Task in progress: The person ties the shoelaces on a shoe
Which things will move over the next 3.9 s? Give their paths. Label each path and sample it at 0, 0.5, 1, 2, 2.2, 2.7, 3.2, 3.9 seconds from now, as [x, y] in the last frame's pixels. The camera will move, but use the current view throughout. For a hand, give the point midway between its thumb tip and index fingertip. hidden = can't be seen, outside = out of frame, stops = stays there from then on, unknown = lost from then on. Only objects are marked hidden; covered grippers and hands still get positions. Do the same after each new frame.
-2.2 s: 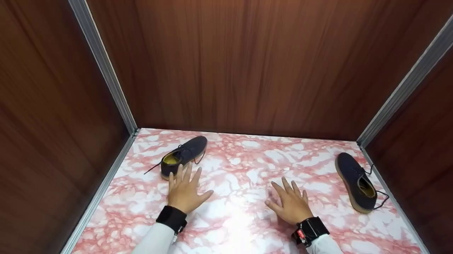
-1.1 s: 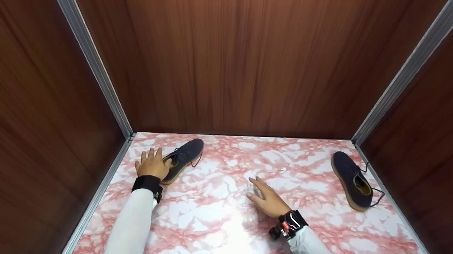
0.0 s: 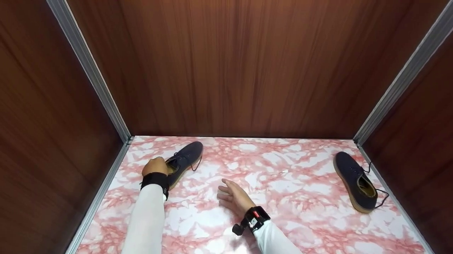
navy lace-up shoe with yellow lining: [182, 162] [189, 171] [214, 179] [241, 186] [242, 190] [243, 197] [241, 201] [243, 203]
left hand: [167, 162] [178, 170] [200, 181] [231, 190] [232, 187] [221, 177] [227, 184] [229, 186]
right hand: [229, 178] [228, 174] [231, 177] [250, 177] [250, 179] [251, 186] [254, 180] [261, 177]

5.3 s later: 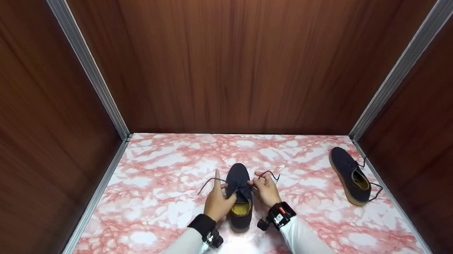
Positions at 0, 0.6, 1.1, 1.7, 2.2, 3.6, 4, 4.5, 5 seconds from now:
left hand: [228, 179] [227, 176] [224, 165] [226, 164] [221, 159] [229, 154] [244, 173] [247, 182] [234, 163]
right hand: [258, 173] [258, 172] [261, 170] [269, 166] [272, 162] [268, 156] [261, 158] [255, 155] [254, 174]

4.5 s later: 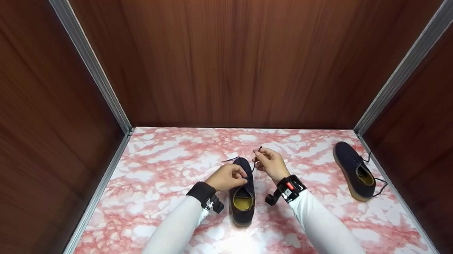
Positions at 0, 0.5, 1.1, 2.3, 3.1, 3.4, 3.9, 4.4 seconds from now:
left hand: [250, 177] [236, 158] [229, 151] [250, 165] [254, 173] [251, 169] stops
right hand: [258, 150] [256, 169] [261, 160] [273, 143] [247, 138] [255, 141] [260, 155] [254, 172]

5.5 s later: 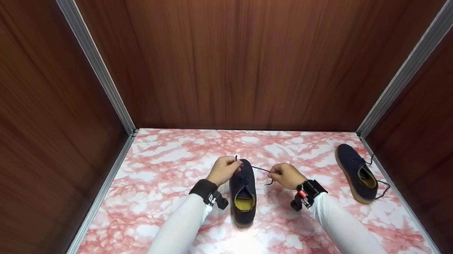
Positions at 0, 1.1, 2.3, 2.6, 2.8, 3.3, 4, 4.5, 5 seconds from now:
left hand: [244, 163] [237, 162] [238, 163] [237, 164] [234, 168] [234, 176] stops
right hand: [273, 175] [272, 166] [248, 178] [245, 180] [244, 179] [245, 179] [253, 170] [251, 174] [251, 174]

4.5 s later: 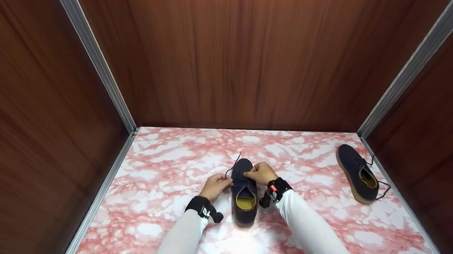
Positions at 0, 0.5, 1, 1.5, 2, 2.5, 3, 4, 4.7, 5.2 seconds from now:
left hand: [236, 178] [236, 178] [236, 178] [236, 178] [237, 177] [237, 169] [236, 158] [226, 164] [222, 173] [222, 177]
right hand: [252, 173] [252, 174] [254, 162] [260, 152] [262, 157] [263, 157] [271, 155] [281, 159] [286, 164] [287, 170]

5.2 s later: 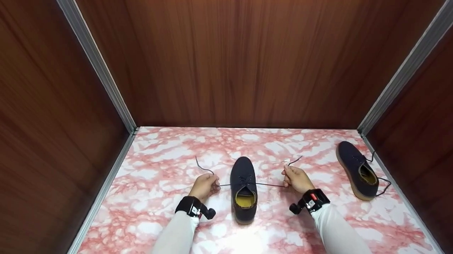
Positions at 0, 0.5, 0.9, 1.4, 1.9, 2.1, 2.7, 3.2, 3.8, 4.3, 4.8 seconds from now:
left hand: [221, 176] [223, 177] [223, 177] [227, 176] [227, 169] [229, 167] [237, 167] [239, 174] [236, 173] stops
right hand: [287, 168] [281, 172] [277, 174] [278, 172] [277, 169] [277, 167] [279, 163] [272, 154] [249, 154] [247, 174] [240, 184]

